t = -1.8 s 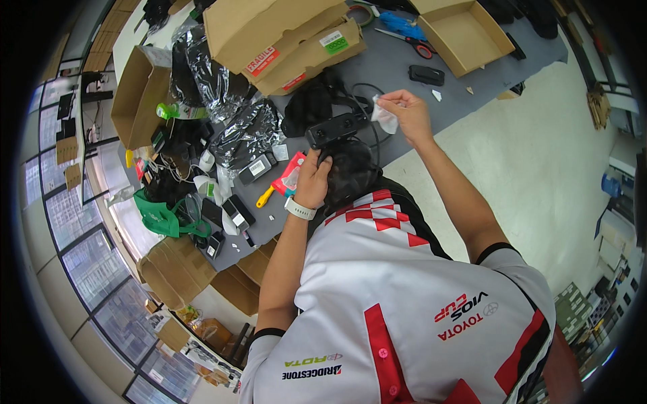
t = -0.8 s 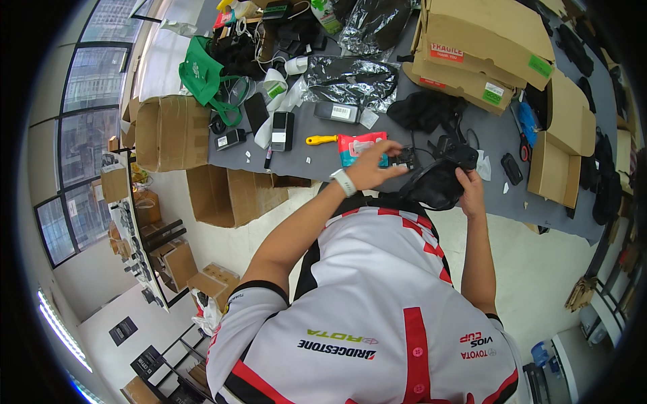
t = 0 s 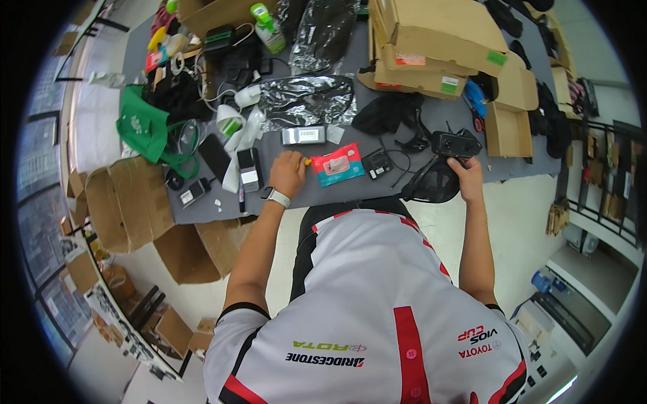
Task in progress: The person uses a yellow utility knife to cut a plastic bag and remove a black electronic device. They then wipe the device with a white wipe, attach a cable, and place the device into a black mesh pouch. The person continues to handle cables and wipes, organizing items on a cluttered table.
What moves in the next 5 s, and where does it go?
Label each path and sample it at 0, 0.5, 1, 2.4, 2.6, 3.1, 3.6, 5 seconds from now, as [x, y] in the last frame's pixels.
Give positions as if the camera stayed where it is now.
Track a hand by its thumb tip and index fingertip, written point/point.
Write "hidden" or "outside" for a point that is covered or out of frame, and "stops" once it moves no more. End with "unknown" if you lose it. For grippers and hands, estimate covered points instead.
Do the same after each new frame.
black mesh cap: [435, 182] [445, 189] [448, 206] [437, 172] [430, 172] [439, 167] [444, 181] [445, 169]
black camera device: [455, 144] [467, 152] [459, 189] [439, 143] [433, 144] [441, 144] [430, 166] [453, 155]
black plastic cover: [470, 142] [470, 142] [470, 142] [434, 131] [432, 141] [414, 156] [425, 161] [456, 153]
left hand: [303, 160]/[300, 160] [307, 146]/[309, 123] [448, 131]/[449, 124] [431, 137]/[428, 115] [424, 142]/[426, 111] [414, 140]/[410, 134] [422, 144]/[418, 152] [449, 138]/[441, 132]
right hand: [446, 160]/[446, 151] [459, 171]/[459, 162] [458, 201]/[458, 188] [442, 160]/[443, 151] [438, 162]/[439, 153] [443, 166]/[448, 150] [428, 183]/[441, 155] [440, 167]/[450, 143]

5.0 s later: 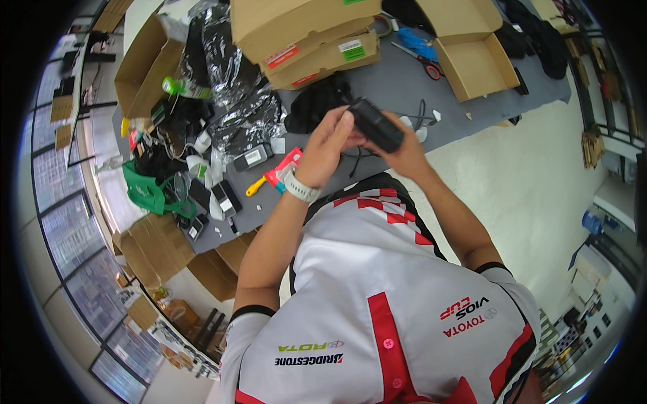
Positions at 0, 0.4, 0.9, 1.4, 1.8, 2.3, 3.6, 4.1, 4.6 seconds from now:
black mesh cap: [376, 144] [415, 114] [389, 121] [377, 140] [374, 146] [375, 143] [384, 146] stops
black camera device: [375, 127] [460, 86] [420, 74] [397, 100] [399, 109] [403, 110] [410, 111] stops
black plastic cover: [377, 123] [463, 83] [421, 71] [399, 96] [402, 105] [406, 106] stops
yellow-handled screwdriver: [258, 185] [258, 185] [259, 179] [293, 168] [364, 153] [376, 144] [395, 128] [384, 123] [380, 130]
left hand: [343, 116]/[350, 109] [249, 156]/[250, 156] [260, 184]/[256, 177] [275, 194]/[268, 180] [339, 178]/[335, 161] [347, 170]/[343, 154] [363, 150]/[352, 145] [358, 146]/[344, 143] [357, 151]/[343, 146]
right hand: [367, 145]/[374, 113] [447, 100]/[444, 87] [419, 98]/[409, 93] [400, 116]/[386, 115] [398, 123]/[385, 123] [398, 124]/[387, 121] [405, 128]/[396, 135] stops

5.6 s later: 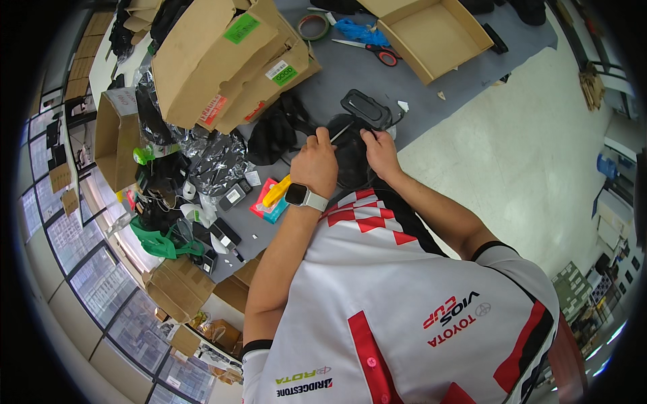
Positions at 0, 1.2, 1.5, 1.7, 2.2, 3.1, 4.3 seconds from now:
black camera device: [365, 109] [376, 104] [380, 104] [379, 104] [376, 102] stops
black plastic cover: [365, 107] [376, 101] [380, 101] [380, 101] [376, 99] stops
yellow-handled screwdriver: [285, 184] [281, 182] [279, 171] [313, 117] [311, 157] [331, 159] [331, 155]
left hand: [329, 146]/[323, 148] [326, 129]/[324, 131] [312, 114]/[309, 117] [316, 115]/[312, 117] [315, 162]/[307, 155] [327, 176]/[322, 161] [320, 173]/[323, 156]
right hand: [361, 131]/[361, 142] [368, 124]/[361, 128] [372, 120]/[365, 125] [374, 122]/[365, 122] [371, 121]/[363, 117] stops

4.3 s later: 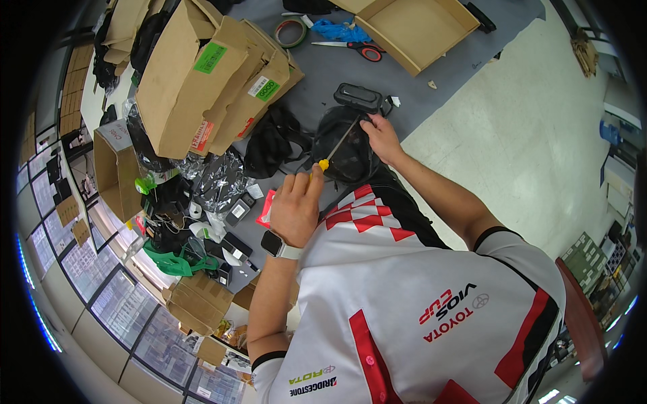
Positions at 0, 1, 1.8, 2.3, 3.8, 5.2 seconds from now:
yellow-handled screwdriver: [325, 165] [313, 168] [304, 185] [306, 180] [295, 187] [284, 160]
left hand: [317, 184]/[317, 167] [319, 169]/[304, 175] [334, 154]/[323, 151] [338, 147]/[332, 146] [336, 137]/[331, 142] [318, 108]/[311, 111]
right hand: [360, 121]/[353, 116] [359, 122]/[359, 119] [367, 117]/[365, 110] [365, 118]/[365, 113] [362, 123]/[363, 123] [362, 119]/[359, 109]

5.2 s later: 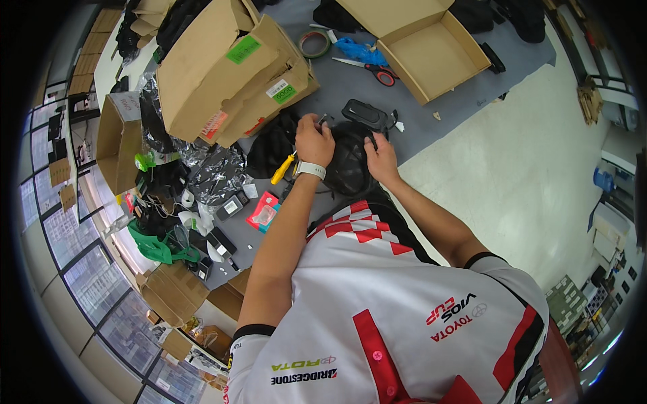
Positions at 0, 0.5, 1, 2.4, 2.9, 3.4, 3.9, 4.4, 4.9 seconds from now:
black mesh cap: [350, 159] [334, 163] [355, 132] [459, 70] [475, 80] [439, 50] [427, 7] [439, 25] [480, 27]
black camera device: [365, 115] [315, 154] [291, 178] [238, 157] [159, 172] [261, 130] [376, 150] hidden hidden
yellow-handled screwdriver: [286, 165] [261, 143] stops
white wipe: hidden hidden hidden [359, 174] [359, 174] [359, 174] [359, 174] [359, 174] [422, 127]
black cable: hidden [380, 119] [355, 164] [406, 138] [407, 134] [378, 115] [383, 104] [415, 84] [428, 80]
left hand: [327, 120]/[320, 122] [313, 147]/[328, 139] [293, 166]/[296, 158] [262, 154]/[244, 142] [197, 140]/[154, 122] [262, 138]/[241, 116] [366, 157]/[364, 134] [399, 121]/[376, 98] [384, 105]/[385, 96]
right hand: [366, 138]/[365, 128] [345, 165]/[335, 143] [373, 131]/[373, 119] [506, 99]/[511, 84] [500, 118]/[491, 107] [463, 83]/[459, 68] [464, 35]/[455, 15] [480, 54]/[470, 36] [515, 59]/[509, 47]

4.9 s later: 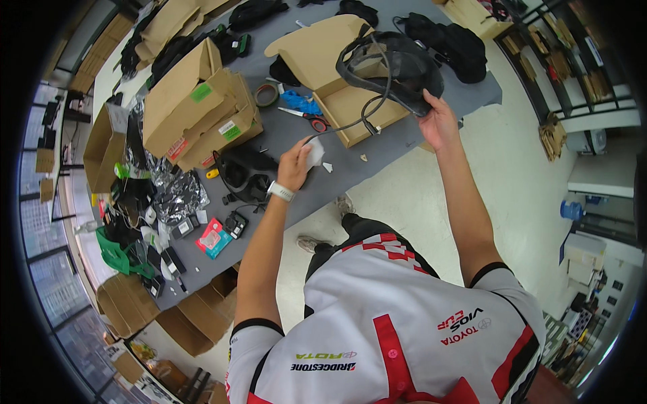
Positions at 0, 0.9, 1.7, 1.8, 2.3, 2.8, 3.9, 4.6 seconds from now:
black mesh cap: [392, 69] [269, 168] [139, 189] [147, 184] [193, 202] [245, 252] [178, 132] [191, 99]
black cable: [349, 123] [327, 161] [248, 227] [244, 227] [259, 244] [287, 261] hidden [162, 172]
left hand: [310, 146]/[313, 140] [280, 163]/[281, 162] [99, 222]/[100, 200] [109, 222]/[108, 196] [154, 237]/[155, 213] [229, 229]/[240, 236] [106, 318]/[108, 315] [199, 391]/[202, 392]
right hand: [425, 91]/[421, 82] [295, 183]/[290, 171] [306, 219]/[309, 219] [288, 231]/[288, 230] [261, 203]/[262, 199] [238, 252]/[226, 225] [132, 108]/[143, 107] [170, 79]/[177, 81]

